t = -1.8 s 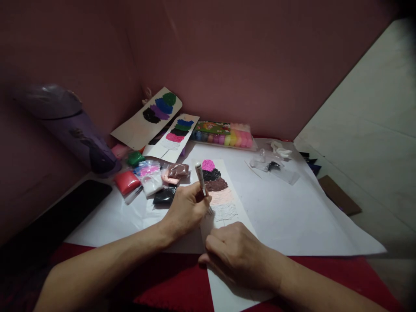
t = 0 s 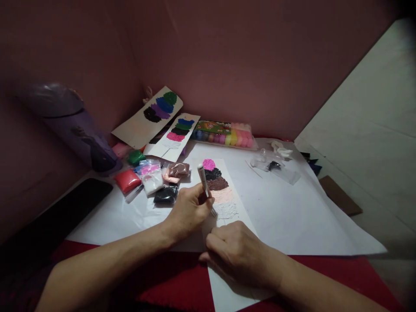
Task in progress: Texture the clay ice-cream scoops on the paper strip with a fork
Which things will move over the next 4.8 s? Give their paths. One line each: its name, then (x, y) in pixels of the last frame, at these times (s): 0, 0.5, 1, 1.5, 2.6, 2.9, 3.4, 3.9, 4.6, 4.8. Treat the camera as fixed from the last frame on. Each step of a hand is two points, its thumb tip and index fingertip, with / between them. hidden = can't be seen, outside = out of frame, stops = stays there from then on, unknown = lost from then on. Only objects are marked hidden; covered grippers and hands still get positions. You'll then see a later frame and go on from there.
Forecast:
metal fork: (206, 189) (203, 187) (194, 183) (197, 185) (197, 184) (198, 185) (199, 186) (199, 186) (198, 185) (196, 183)
left hand: (211, 200)/(210, 204) (206, 195)/(206, 200) (203, 190)/(200, 196) (203, 193)/(201, 199) (204, 192)/(201, 198) (202, 192)/(200, 198) (203, 194)/(202, 199) (204, 194)/(202, 199) (204, 192)/(202, 196) (202, 190)/(200, 196)

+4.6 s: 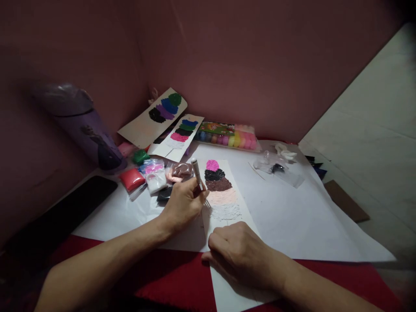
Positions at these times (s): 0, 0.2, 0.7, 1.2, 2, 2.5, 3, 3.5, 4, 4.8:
left hand: (207, 192)/(205, 196) (205, 190)/(203, 196) (208, 196)/(208, 202) (207, 195)/(204, 202) (209, 195)/(206, 201) (210, 194)/(206, 201) (210, 195)/(207, 200) (208, 194)/(206, 200) (214, 198)/(210, 203) (207, 196)/(205, 201)

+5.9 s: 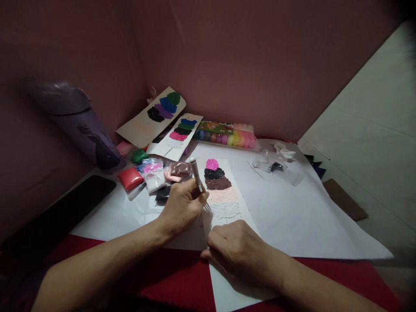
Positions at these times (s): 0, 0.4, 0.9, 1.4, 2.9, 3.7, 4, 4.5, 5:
metal fork: (200, 185) (205, 190) (205, 190) (208, 191) (205, 188) (200, 184) (202, 187) (204, 189) (205, 189)
left hand: (208, 193)/(204, 199) (214, 199)/(210, 204) (216, 197)/(210, 201) (218, 200)/(214, 204) (215, 198)/(209, 202) (205, 193)/(202, 198) (209, 195)/(206, 200) (211, 196)/(208, 201) (214, 199)/(211, 203)

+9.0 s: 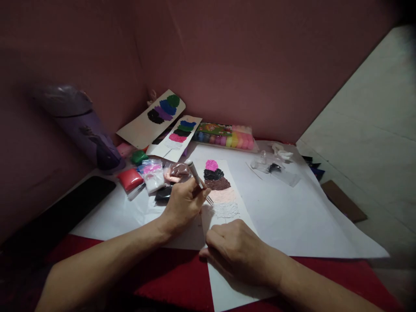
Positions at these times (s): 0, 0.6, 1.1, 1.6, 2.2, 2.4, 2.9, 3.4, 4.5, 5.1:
metal fork: (200, 184) (197, 180) (194, 185) (219, 199) (265, 176) (247, 185) (247, 193) (244, 195) stops
left hand: (208, 189)/(205, 194) (205, 186)/(202, 192) (209, 192)/(213, 197) (224, 210)/(228, 209) (223, 286)/(228, 272) (222, 285)/(228, 271) (224, 273)/(226, 269) (222, 272)/(225, 271) (225, 274)/(227, 274) (221, 271)/(225, 272)
right hand: (202, 249)/(214, 251) (203, 249)/(214, 251) (250, 224)/(243, 225) (228, 215)/(228, 226) (240, 188)/(242, 187) (231, 199)/(232, 200) (233, 207)/(233, 209) (234, 207)/(232, 209) (235, 205)/(233, 207) (231, 207)/(230, 209)

